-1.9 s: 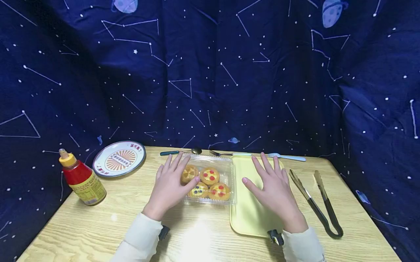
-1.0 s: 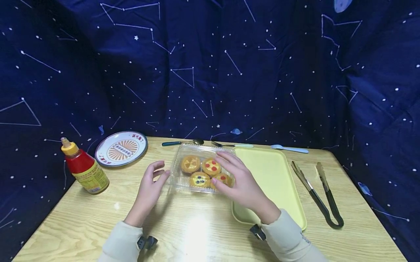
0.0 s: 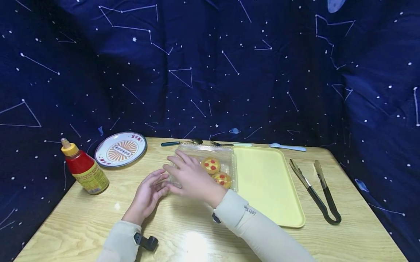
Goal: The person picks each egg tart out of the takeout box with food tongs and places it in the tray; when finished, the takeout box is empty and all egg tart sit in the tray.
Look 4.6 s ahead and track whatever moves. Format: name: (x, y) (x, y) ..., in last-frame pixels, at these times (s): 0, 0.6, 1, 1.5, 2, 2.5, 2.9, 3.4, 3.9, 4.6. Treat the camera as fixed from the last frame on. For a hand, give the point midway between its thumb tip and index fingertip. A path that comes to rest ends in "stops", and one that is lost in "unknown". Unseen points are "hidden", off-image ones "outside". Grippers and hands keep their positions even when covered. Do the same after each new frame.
left hand: (168, 172) (171, 173) (171, 175) (172, 176) (172, 176) (174, 175) stops
right hand: (171, 176) (173, 179) (172, 180) (175, 180) (176, 181) (174, 177) (180, 169) (193, 169) (209, 172) (220, 174)

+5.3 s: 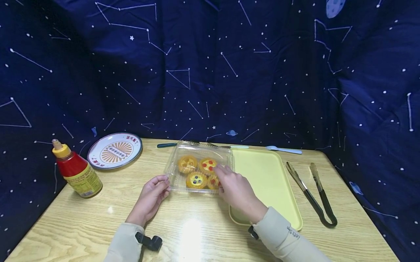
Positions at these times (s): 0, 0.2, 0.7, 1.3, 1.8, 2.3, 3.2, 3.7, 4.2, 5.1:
clear plastic hinged takeout box: (200, 167) (200, 167) (200, 166) (200, 165) (201, 158) (202, 153) (203, 151) stops
right hand: (223, 178) (224, 177) (222, 172) (225, 149) (239, 129) (241, 121) (239, 133) (243, 134) (266, 144) (318, 159)

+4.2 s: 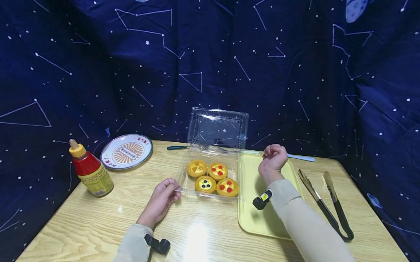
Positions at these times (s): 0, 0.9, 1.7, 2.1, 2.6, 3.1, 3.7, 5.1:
metal food tongs with black handle: (327, 205) (327, 205) (327, 205) (327, 205) (329, 201) (333, 195) (318, 174) (243, 170)
right hand: (278, 149) (334, 168) (339, 187) (332, 194) (331, 198) (333, 191) (316, 173) (243, 171)

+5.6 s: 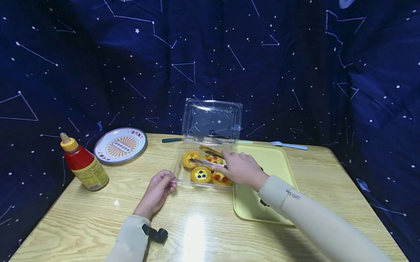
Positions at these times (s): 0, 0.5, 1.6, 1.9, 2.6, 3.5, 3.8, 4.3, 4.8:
metal food tongs with black handle: (226, 164) (220, 165) (233, 159) (254, 158) (276, 165) (244, 165) (238, 164) (234, 166) (248, 162)
egg tart with yellow fruit pieces: (192, 160) (192, 160) (204, 150) (225, 146) (250, 155) stops
egg tart with red berries: (213, 161) (213, 161) (213, 161) (213, 161) (213, 161) (213, 161) (213, 161) (209, 164) (221, 152)
right hand: (223, 165) (216, 163) (230, 160) (251, 158) (272, 163) (242, 165) (235, 166) (231, 169) (244, 162)

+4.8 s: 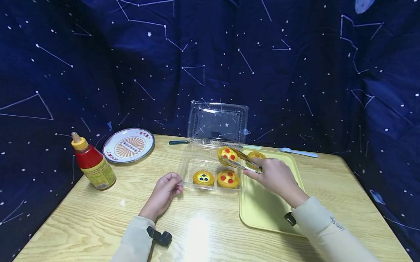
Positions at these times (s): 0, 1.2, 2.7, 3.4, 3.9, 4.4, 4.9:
metal food tongs with black handle: (256, 167) (304, 172) (234, 177) (242, 172) (281, 176) (292, 187) (291, 183)
egg tart with red berries: (228, 156) (280, 165) stops
egg tart with blueberries: (203, 178) (203, 178) (203, 178) (213, 167) (249, 165) (261, 176) (259, 178)
right hand: (251, 167) (300, 171) (231, 184) (237, 172) (274, 174) (286, 184) (287, 181)

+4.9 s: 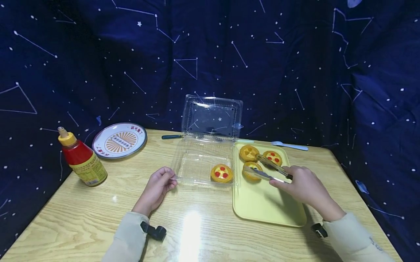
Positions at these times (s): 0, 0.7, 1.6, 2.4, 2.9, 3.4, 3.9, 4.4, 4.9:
metal food tongs with black handle: (283, 176) (251, 173) (237, 171) (271, 172) (305, 185) (303, 187) (301, 187) (309, 180) (330, 183)
egg tart with red berries: (221, 173) (221, 173) (214, 170) (245, 162) (279, 173) (277, 176) stops
right hand: (280, 174) (246, 174) (232, 171) (266, 169) (302, 182) (299, 184) (298, 185) (310, 176) (328, 170)

